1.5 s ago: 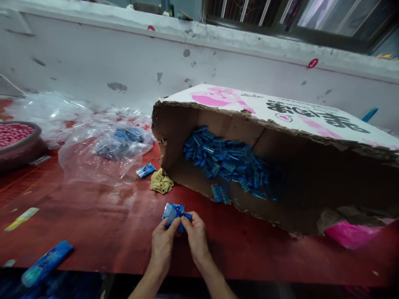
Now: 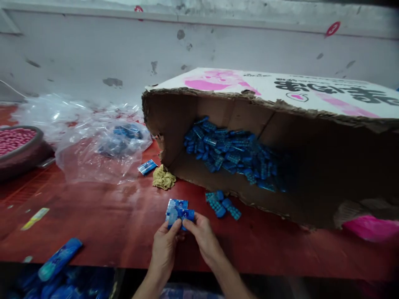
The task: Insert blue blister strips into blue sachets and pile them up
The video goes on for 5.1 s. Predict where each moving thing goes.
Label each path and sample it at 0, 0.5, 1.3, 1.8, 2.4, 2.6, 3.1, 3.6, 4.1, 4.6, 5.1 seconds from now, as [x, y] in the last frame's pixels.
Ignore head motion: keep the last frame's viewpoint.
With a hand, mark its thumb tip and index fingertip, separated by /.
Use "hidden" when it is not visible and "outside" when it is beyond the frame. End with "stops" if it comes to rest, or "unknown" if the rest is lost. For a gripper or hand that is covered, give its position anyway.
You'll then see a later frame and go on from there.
blue printed sachet: [181, 216] [173, 219] [171, 225] [171, 226] [173, 227] [172, 227] [171, 228] [169, 229] [168, 231] [168, 227] [162, 224]
blue blister strip: [217, 208] [217, 208] [217, 208] [217, 208] [217, 208] [199, 215] [181, 232] [178, 234] [177, 237] [177, 235] [172, 240]
left hand: [182, 221]/[182, 219] [174, 221]/[176, 225] [164, 224]/[166, 227] [166, 224]/[168, 229] [168, 227]/[168, 232] [165, 227]/[166, 232] [164, 224]/[166, 231] [164, 227]/[169, 229] [165, 227]/[168, 229] [166, 226]/[169, 227] [173, 225]/[172, 224]
right hand: [184, 219]/[181, 217] [177, 218]/[175, 224] [189, 215]/[191, 203] [176, 230]/[179, 209] [192, 218]/[191, 205] [206, 221]/[200, 209] [190, 240]/[180, 228] [188, 240]/[179, 227] [187, 244]/[179, 231] [184, 240]/[178, 227] [180, 242]/[174, 229]

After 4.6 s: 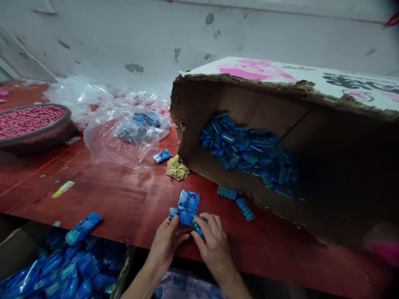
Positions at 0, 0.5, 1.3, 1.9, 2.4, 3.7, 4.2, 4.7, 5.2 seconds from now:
blue printed sachet: [182, 216] [176, 212] [178, 211] [190, 224] [193, 228] [183, 222] [181, 225] [180, 221] [181, 226]
blue blister strip: [198, 226] [192, 229] [191, 230] [194, 237] hidden hidden hidden hidden hidden
left hand: [181, 215]/[182, 216] [187, 215]/[186, 213] [187, 213]/[190, 216] [191, 232]/[204, 226] [199, 232]/[206, 230] [189, 225]/[198, 232] [171, 215]/[172, 223] [178, 217]/[183, 219] [180, 225]/[189, 218]
right hand: [196, 231]/[192, 217] [192, 232]/[188, 219] [193, 237]/[191, 221] [196, 254]/[195, 210] [199, 245]/[195, 213] [193, 222]/[190, 213] [188, 227]/[185, 216] [186, 230]/[186, 213] [190, 240]/[190, 211]

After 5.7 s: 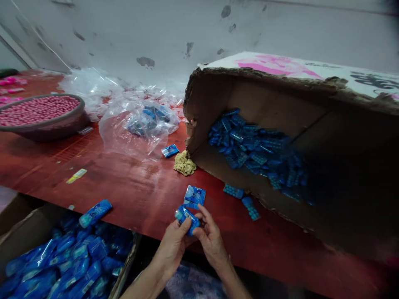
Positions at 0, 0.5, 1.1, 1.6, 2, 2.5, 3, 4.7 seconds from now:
blue printed sachet: [187, 219] [190, 217] [188, 218] [187, 218] [189, 217] [190, 219] [190, 219] [127, 190]
left hand: [191, 216]/[198, 215] [194, 219]/[199, 217] [191, 216]/[194, 216] [187, 212]/[193, 213] [191, 214]/[195, 214] [187, 210]/[189, 203] [187, 211]/[193, 211] unknown
right hand: [196, 229]/[198, 207] [201, 228]/[199, 205] [198, 224]/[201, 210] [193, 229]/[196, 212] [195, 227]/[196, 211] [198, 224]/[197, 217] [195, 229]/[196, 216] [202, 198]/[199, 196]

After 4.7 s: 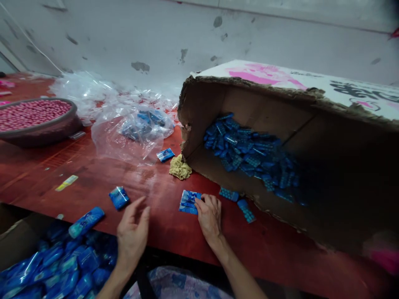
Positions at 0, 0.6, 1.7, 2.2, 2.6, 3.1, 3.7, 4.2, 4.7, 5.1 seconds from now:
blue printed sachet: [190, 204] [188, 212] [187, 214] [191, 217] [187, 219] [184, 216] [185, 217] [180, 216] [189, 222] [192, 227]
blue blister strip: [229, 194] [229, 194] [217, 197] [217, 201] [217, 201] [209, 210] [203, 222] [192, 228] [193, 234] hidden
right hand: [197, 202]/[194, 200] [194, 217]/[194, 206] [218, 200]/[220, 191] [194, 213]/[196, 201] [197, 211]/[195, 202] [207, 215]/[205, 203] [203, 230]/[196, 217] [193, 236]/[189, 218] [192, 243]/[200, 208] [194, 251]/[197, 211]

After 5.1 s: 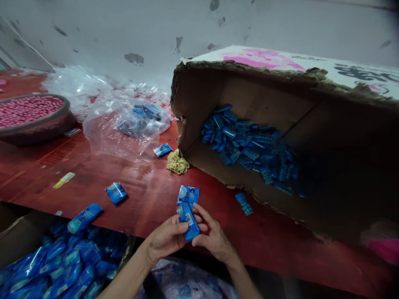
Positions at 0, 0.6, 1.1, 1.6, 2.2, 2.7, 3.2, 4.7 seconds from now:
blue printed sachet: [188, 221] [189, 219] [188, 220] [189, 219] [124, 201] stops
blue printed sachet: hidden hidden hidden hidden [188, 199] [181, 208] [187, 211] [187, 213]
blue blister strip: [244, 203] [244, 203] [244, 203] [244, 203] [244, 203] [244, 203] [244, 203] [205, 212]
left hand: [190, 225]/[198, 219] [192, 218]/[198, 215] [192, 218]/[198, 216] [192, 220]/[200, 220] [130, 210]/[140, 205] [184, 208]/[185, 208] [190, 206]/[190, 210] [184, 210]/[184, 214]
right hand: [190, 243]/[194, 205] [197, 230]/[195, 205] [197, 231]/[194, 206] [202, 227]/[193, 206] [195, 197]/[192, 193] [191, 210]/[188, 202] [193, 207]/[191, 216] [210, 211]/[212, 198]

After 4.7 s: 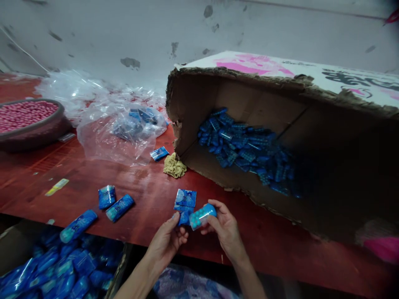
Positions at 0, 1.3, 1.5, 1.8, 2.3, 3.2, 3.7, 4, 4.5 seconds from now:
blue printed sachet: [184, 218] [177, 212] [179, 216] [186, 219] [187, 221] [108, 211] stops
blue blister strip: [203, 217] [189, 225] [189, 227] [189, 233] hidden hidden hidden hidden hidden
left hand: [181, 215]/[182, 219] [182, 214]/[184, 216] [181, 215]/[187, 211] [183, 222]/[194, 215] [187, 223]/[193, 224] [128, 209]/[139, 201] [170, 214]/[172, 212] [177, 212]/[177, 209] [178, 211]/[175, 208]
right hand: [207, 215]/[209, 202] [192, 233]/[193, 222] [193, 233]/[196, 210] [189, 245]/[199, 204] [187, 238]/[193, 206] [194, 199]/[192, 201] [192, 200]/[190, 202] [193, 198]/[192, 202] [193, 204]/[190, 206]

